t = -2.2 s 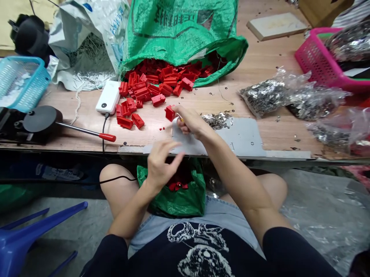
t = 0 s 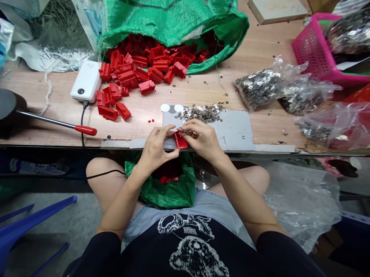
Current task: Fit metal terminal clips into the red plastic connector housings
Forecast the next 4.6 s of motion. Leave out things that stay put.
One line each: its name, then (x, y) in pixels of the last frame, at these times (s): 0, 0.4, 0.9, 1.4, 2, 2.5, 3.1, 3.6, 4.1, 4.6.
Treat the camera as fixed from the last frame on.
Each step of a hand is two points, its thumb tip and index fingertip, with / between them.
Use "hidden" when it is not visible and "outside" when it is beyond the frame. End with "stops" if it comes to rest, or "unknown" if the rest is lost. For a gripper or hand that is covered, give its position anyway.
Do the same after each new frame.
small yellow-handled screwdriver: (190, 133) hidden hidden hidden hidden (190, 146) (192, 145) (217, 127) (219, 123) (218, 130)
left hand: (175, 148)/(177, 127) (176, 147)/(178, 129) (178, 146)/(179, 134) (179, 146)/(180, 134) (179, 145)/(179, 133) (180, 145)/(179, 133) (179, 146)/(179, 133) (179, 143)/(175, 125) (176, 142)/(180, 128) (183, 146)/(178, 122)
right hand: (182, 133)/(178, 134) (192, 132)/(183, 125) (188, 142)/(178, 134) (187, 142)/(177, 133) (187, 141)/(181, 140) (188, 142)/(182, 141) (189, 141)/(184, 135) (207, 127)/(205, 126) (206, 126)/(206, 129) (209, 130)/(208, 130)

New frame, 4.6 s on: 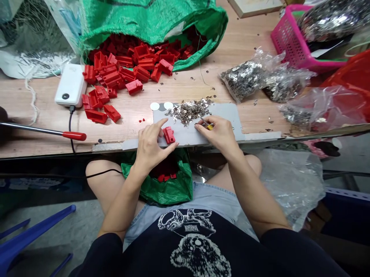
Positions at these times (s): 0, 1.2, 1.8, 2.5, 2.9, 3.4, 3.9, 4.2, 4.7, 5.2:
small yellow-handled screwdriver: (208, 125) (182, 139) (181, 139) (192, 135) (178, 138) (178, 138) (177, 139) (176, 139) (177, 138) (181, 141)
left hand: (175, 143)/(168, 120) (170, 141)/(166, 119) (171, 141)/(166, 120) (173, 141)/(170, 132) (171, 136)/(170, 138) (170, 136)/(171, 139) (171, 136)/(171, 131) (170, 136)/(170, 132) (170, 137)/(170, 134) (170, 140)/(172, 139)
right hand: (200, 125)/(199, 125) (172, 140)/(172, 142) (172, 141)/(172, 143) (191, 138)/(186, 133) (178, 140)/(175, 139) (176, 141)/(173, 140) (177, 141)/(174, 140) (175, 141)/(173, 141) (176, 141)/(173, 140) (182, 141)/(180, 140)

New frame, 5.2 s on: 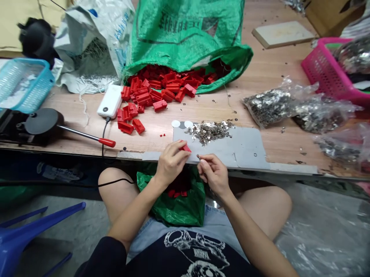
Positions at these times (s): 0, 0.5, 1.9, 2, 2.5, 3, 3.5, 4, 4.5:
red plastic connector housing: (186, 148) (192, 191) hidden hidden hidden hidden hidden hidden hidden
red plastic connector housing: (160, 105) (160, 105) (179, 150) (179, 149) (180, 149) (185, 150) (185, 151) (186, 150) (183, 151)
small yellow-handled screwdriver: (199, 158) (199, 133) (246, 141) (249, 134) (241, 140) (194, 145) (192, 145) (192, 152) (192, 160)
left hand: (188, 155)/(190, 155) (191, 190)/(196, 184) (186, 157)/(184, 141) (187, 157)/(183, 141) (187, 158)/(178, 136) (185, 160)/(176, 136) (185, 160)/(177, 138) (188, 158)/(183, 144) (185, 154)/(184, 144)
right hand: (200, 158)/(198, 156) (185, 131)/(187, 126) (235, 140)/(231, 137) (239, 136)/(237, 133) (225, 138)/(225, 138) (185, 144)/(181, 145) (186, 146)/(180, 146) (194, 155)/(186, 143) (189, 154)/(183, 147)

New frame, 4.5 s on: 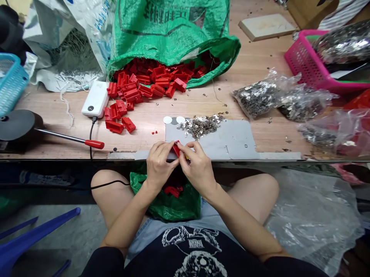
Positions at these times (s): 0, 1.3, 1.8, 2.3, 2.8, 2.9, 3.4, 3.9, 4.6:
small yellow-handled screwdriver: (186, 157) hidden (195, 133) (188, 127) (198, 138) (205, 139) (197, 149) (203, 141) (188, 152)
right hand: (182, 152)/(176, 144) (196, 144)/(190, 133) (192, 133)/(190, 132) (181, 128)/(179, 128) (192, 139)/(190, 139) (196, 139)/(193, 139) (191, 148)/(183, 146) (189, 143)/(191, 145) (184, 151)/(181, 151)

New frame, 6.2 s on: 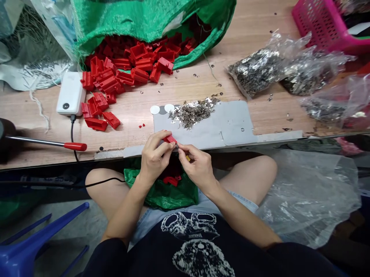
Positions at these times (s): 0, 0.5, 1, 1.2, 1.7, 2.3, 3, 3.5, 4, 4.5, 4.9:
red plastic connector housing: (111, 119) (111, 119) (111, 119) (111, 119) (111, 119) (161, 136) (166, 136) (167, 138) (169, 142) stops
small yellow-handled screwdriver: (187, 156) (179, 149) (185, 145) (189, 144) (149, 138) (174, 137) (226, 110) (226, 115) (178, 134) (175, 136) (177, 142)
left hand: (172, 146)/(173, 149) (172, 146)/(174, 141) (173, 146)/(175, 145) (172, 148)/(177, 150) (176, 185)/(179, 179) (163, 156)/(149, 141) (171, 143)/(164, 125) (171, 147)/(160, 126) (171, 151)/(160, 130) (171, 151)/(159, 130) (173, 149)/(166, 135)
right hand: (180, 152)/(174, 148) (179, 152)/(175, 149) (185, 150)/(181, 145) (188, 149)/(185, 143) (131, 137)/(134, 130) (162, 136)/(168, 144) (215, 113)/(214, 115) (216, 119)/(215, 120) (169, 136)/(164, 134) (169, 140)/(164, 139) (176, 146)/(167, 136)

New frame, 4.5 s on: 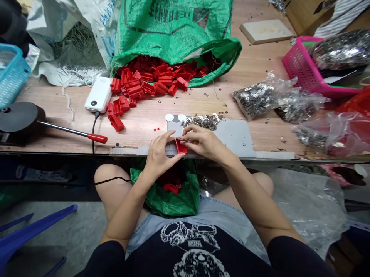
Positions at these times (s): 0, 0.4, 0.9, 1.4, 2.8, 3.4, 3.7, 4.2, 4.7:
small yellow-handled screwdriver: (188, 140) (189, 146) (190, 153) (191, 152) (189, 157) stops
left hand: (182, 153)/(176, 132) (184, 151)/(179, 138) (182, 149)/(179, 139) (183, 150)/(179, 140) (184, 158)/(177, 145) stops
right hand: (183, 142)/(178, 141) (188, 148)/(181, 139) (186, 147)/(179, 142) (186, 147)/(180, 142) (182, 155)/(180, 149) stops

